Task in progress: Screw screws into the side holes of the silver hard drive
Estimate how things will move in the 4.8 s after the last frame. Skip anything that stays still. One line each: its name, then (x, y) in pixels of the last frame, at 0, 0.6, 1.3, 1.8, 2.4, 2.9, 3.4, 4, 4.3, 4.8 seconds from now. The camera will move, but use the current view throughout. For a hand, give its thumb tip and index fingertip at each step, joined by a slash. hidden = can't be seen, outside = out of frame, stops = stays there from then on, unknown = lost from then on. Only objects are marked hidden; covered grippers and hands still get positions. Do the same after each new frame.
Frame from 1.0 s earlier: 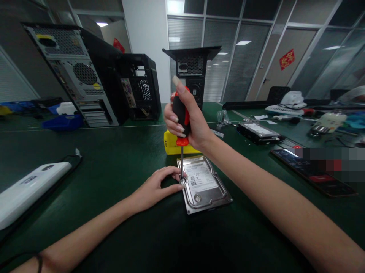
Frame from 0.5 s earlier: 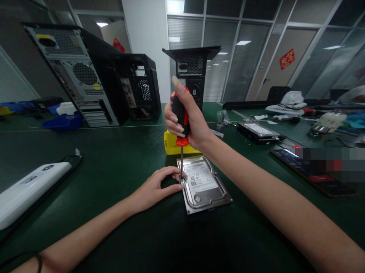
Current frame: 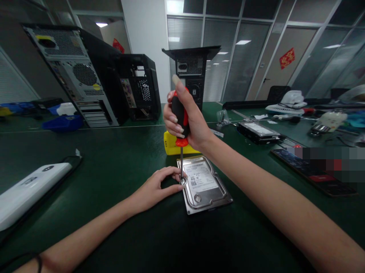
right hand: (179, 82)/(170, 102) (179, 81)/(169, 103) (179, 81)/(169, 103) (179, 80)/(168, 102) (183, 80)/(166, 102) (177, 84)/(160, 103) (174, 85)/(161, 99) (168, 95)/(168, 102) (179, 84)/(159, 98) (185, 80)/(163, 93)

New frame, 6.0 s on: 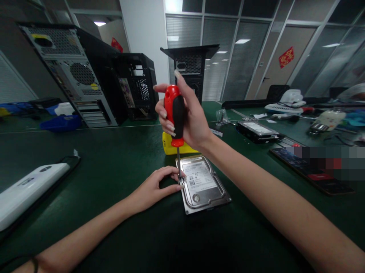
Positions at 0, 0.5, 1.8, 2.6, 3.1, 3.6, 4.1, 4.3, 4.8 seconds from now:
left hand: (183, 185)/(185, 176) (183, 184)/(185, 176) (183, 185)/(185, 176) (184, 198)/(184, 178) (184, 192)/(184, 175) (183, 188)/(181, 173) (183, 185)/(182, 179) stops
right hand: (177, 79)/(158, 94) (165, 91)/(161, 96) (164, 86)/(158, 99) (179, 74)/(160, 95) (167, 85)/(162, 101) (179, 79)/(161, 98) (171, 81)/(160, 100) (185, 75)/(159, 89) (169, 84)/(158, 106)

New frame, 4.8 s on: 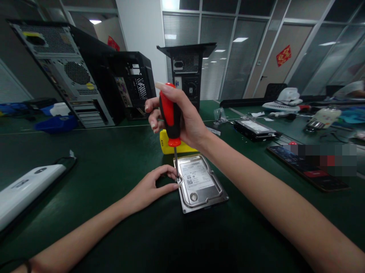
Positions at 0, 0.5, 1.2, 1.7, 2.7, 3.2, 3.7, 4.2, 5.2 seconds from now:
red and black screwdriver: (173, 130) (174, 130) (174, 131) (175, 130) (180, 129) (178, 128) (180, 129) (190, 135) (197, 135)
right hand: (161, 82)/(152, 105) (176, 75)/(153, 97) (166, 78)/(156, 105) (177, 74)/(163, 106) (169, 80)/(166, 92) (172, 77)/(159, 95) (167, 77)/(168, 95) (189, 94)/(178, 103) (187, 103)/(184, 108)

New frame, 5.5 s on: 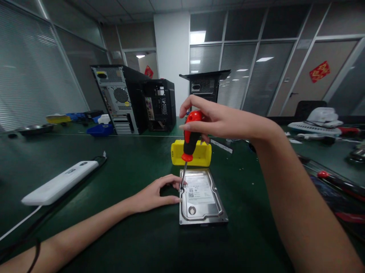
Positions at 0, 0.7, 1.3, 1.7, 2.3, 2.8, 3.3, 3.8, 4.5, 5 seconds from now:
red and black screwdriver: (189, 149) (190, 150) (189, 148) (191, 148) (188, 148) (189, 145) (191, 162) (189, 161) (186, 162) (186, 162)
left hand: (181, 200)/(186, 183) (182, 199)/(186, 183) (181, 198)/(186, 184) (182, 199)/(186, 183) (180, 193)/(184, 184) (183, 191)/(183, 189) (179, 186)/(183, 186) (179, 208)/(183, 189) (182, 230)/(182, 216) (182, 230)/(184, 217)
right hand: (185, 128)/(181, 121) (183, 135)/(183, 127) (180, 125)/(189, 124) (175, 122)/(192, 126) (180, 124)/(187, 124) (184, 120)/(189, 122) (186, 127)/(187, 132) (180, 132)/(182, 135) (178, 135)/(178, 138) (176, 137)/(180, 140)

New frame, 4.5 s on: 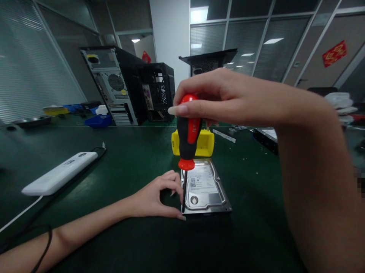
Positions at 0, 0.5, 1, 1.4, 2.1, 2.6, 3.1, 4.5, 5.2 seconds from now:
red and black screwdriver: (187, 150) (186, 150) (185, 153) (186, 152) (184, 156) (189, 160) hidden (182, 153) (184, 156)
right hand: (176, 115)/(177, 122) (173, 119)/(180, 125) (176, 122)/(179, 126) (166, 125)/(172, 127) (168, 115)/(143, 112) unknown

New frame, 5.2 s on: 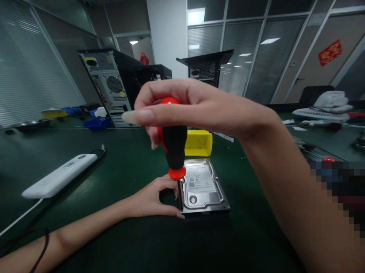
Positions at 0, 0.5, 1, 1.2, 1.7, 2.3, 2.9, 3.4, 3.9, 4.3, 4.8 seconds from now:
red and black screwdriver: (176, 156) (179, 154) (179, 158) (179, 155) (179, 155) (178, 157) (176, 156) (180, 157) (179, 154) (183, 157) (183, 156)
right hand: (141, 119)/(141, 128) (165, 124)/(150, 107) (137, 113)/(123, 125) (155, 117)/(128, 111) (156, 125)/(129, 100) (146, 122)/(132, 128) (172, 133)/(135, 96) (149, 109)/(130, 120) (170, 118)/(136, 102) (153, 106)/(130, 123) (157, 107)/(138, 115)

